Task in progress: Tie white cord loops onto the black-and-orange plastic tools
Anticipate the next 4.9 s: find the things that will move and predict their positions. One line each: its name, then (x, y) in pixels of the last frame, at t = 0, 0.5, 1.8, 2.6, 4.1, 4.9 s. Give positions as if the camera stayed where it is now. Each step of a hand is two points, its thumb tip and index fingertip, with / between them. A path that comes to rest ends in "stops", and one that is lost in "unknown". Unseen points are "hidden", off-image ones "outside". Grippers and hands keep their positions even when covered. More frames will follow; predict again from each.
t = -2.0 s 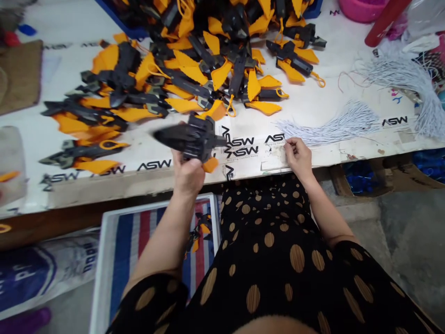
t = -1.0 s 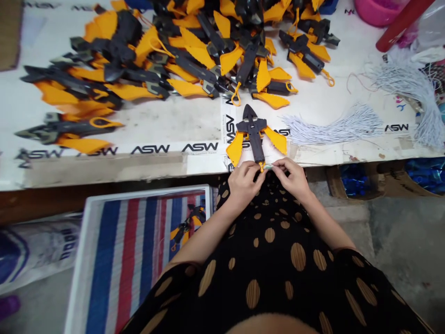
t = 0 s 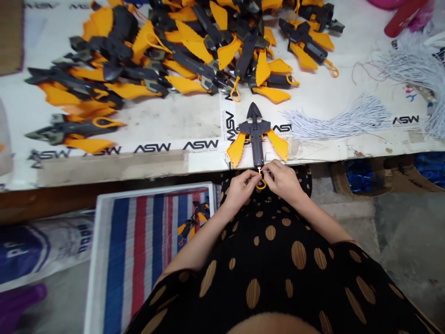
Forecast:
white cord: (261, 170) (262, 170) (260, 169) (252, 167) (232, 162) (237, 170)
left hand: (260, 176)/(260, 179) (261, 176)/(261, 179) (261, 174)/(260, 172) (244, 169)/(247, 173) (227, 168)/(227, 171) (234, 172)/(237, 172)
right hand: (264, 172)/(262, 174) (265, 172)/(263, 174) (263, 170)/(261, 172) (260, 170)/(255, 161) (241, 167)/(237, 161) (235, 173)/(237, 172)

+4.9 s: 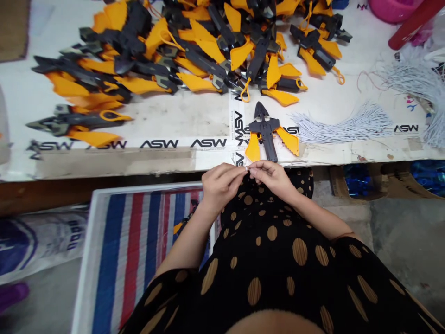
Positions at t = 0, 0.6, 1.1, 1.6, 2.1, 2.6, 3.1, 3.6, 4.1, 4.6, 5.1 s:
white cord: (248, 169) (251, 170) (252, 170) (253, 174) (255, 169) (255, 170) (255, 173) (258, 172) (260, 178) (284, 166) (261, 183)
left hand: (244, 171)/(247, 171) (249, 169)/(249, 175) (249, 170)/(250, 173) (250, 174)/(251, 177) (251, 173)/(253, 174) (251, 176)/(254, 176) (254, 174)/(251, 176) (256, 177)/(257, 174) (252, 174)/(249, 172) (274, 169)/(274, 159) (285, 160)/(284, 153)
right hand: (247, 172)/(247, 171) (252, 170)/(253, 174) (250, 173)/(253, 175) (255, 176)/(256, 180) (255, 172)/(256, 176) (253, 172)/(256, 176) (255, 173)/(258, 177) (256, 174)/(259, 177) (287, 166)/(282, 160) (298, 166)/(296, 168) (260, 188)/(257, 188)

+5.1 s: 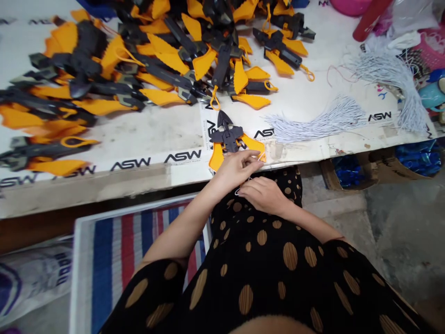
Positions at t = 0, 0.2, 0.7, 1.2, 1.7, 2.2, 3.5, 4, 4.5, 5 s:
white cord: (240, 190) (242, 188) (252, 184) (259, 183) (280, 164) (254, 172) (250, 180) (252, 178) (248, 179) (246, 180)
left hand: (261, 163)/(261, 156) (258, 158)/(258, 159) (263, 157)/(261, 160) (264, 152)/(266, 143) (254, 143)/(259, 142) (252, 173)/(252, 177) (253, 181)/(248, 184) (249, 180)/(250, 182) (244, 183)/(248, 183) (242, 181)/(243, 181)
right hand: (240, 195)/(238, 195) (240, 197)/(237, 195) (271, 159)/(264, 153) (268, 159)/(265, 158) (316, 144)/(314, 148) (258, 175)/(257, 173) (251, 182)/(250, 183) stops

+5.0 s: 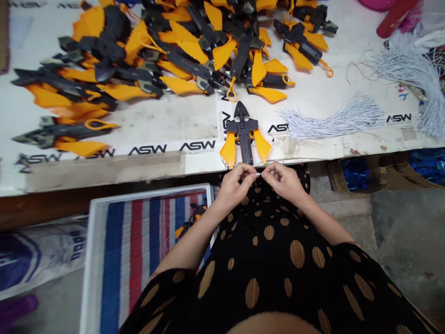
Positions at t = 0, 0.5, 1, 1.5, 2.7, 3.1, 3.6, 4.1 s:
black-and-orange plastic toy plane: (243, 131) (243, 131) (239, 134) (152, 226) hidden hidden hidden hidden
black-and-orange plastic toy plane: (242, 54) (242, 54) (242, 54) (242, 54) (215, 83) (209, 86) (153, 44) (153, 51)
white cord: (259, 173) (262, 176) (255, 169) (200, 220) hidden hidden hidden hidden
left hand: (255, 174)/(256, 174) (253, 174)/(253, 175) (238, 156)/(230, 138) (174, 234)/(152, 225) (262, 85)/(256, 80) (218, 102)/(205, 86) (138, 56)/(157, 68) (224, 98)/(210, 73)
right hand: (262, 175)/(264, 177) (266, 179)/(268, 182) (299, 142)/(298, 138) (301, 140)/(299, 140) (304, 141)/(300, 141) stops

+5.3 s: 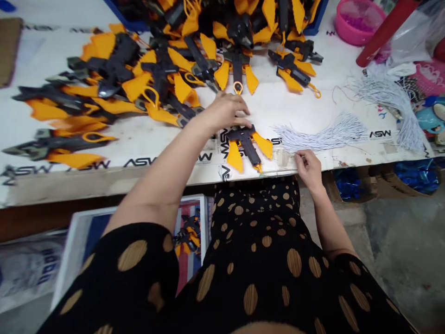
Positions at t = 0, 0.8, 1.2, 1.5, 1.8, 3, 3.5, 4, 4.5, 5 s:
white cord: (295, 154) (272, 170) (256, 178) (254, 179) (252, 179) (251, 179) (251, 180) (251, 180) (244, 181) (231, 189)
left hand: (254, 121)/(248, 118) (247, 172)/(242, 174) (256, 184)/(251, 181) (255, 186)/(252, 182) (254, 186)/(251, 183) (254, 185)/(250, 181) (254, 185)/(251, 181) (256, 185)/(251, 182) (236, 184)/(239, 186) (228, 189)/(231, 194)
right hand: (296, 156)/(294, 155) (275, 173)/(270, 172) (261, 180)/(257, 179) (259, 181)/(254, 181) (258, 180)/(254, 180) (256, 180)/(254, 181) (253, 180)/(252, 181) (255, 180)/(252, 180) (251, 182)/(248, 175) (234, 190)/(230, 190)

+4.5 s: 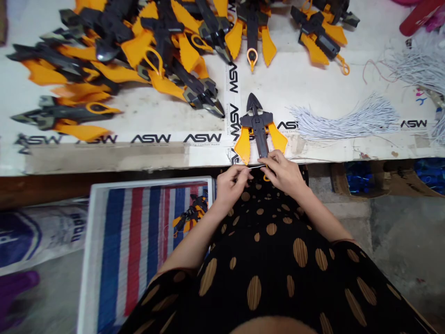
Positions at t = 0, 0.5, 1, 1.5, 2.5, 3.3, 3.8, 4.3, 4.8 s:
white cord: (254, 167) (242, 174) (246, 163) (248, 162) (226, 171) (244, 169) (244, 172) (250, 166) (249, 170)
left hand: (247, 169)/(249, 172) (239, 174)/(241, 180) (246, 164)/(246, 161) (245, 163)/(245, 160) (208, 172)/(205, 181) (241, 174)/(246, 173) (245, 172)/(241, 175) (245, 168)/(248, 170) (246, 171)/(248, 174)
right hand: (263, 168)/(259, 160) (245, 176)/(241, 175) (252, 158)/(251, 159) (251, 161)/(253, 161) (247, 167)/(242, 158) (243, 169)/(245, 172) (245, 172)/(246, 175) (250, 169)/(252, 170) (251, 172)/(252, 175)

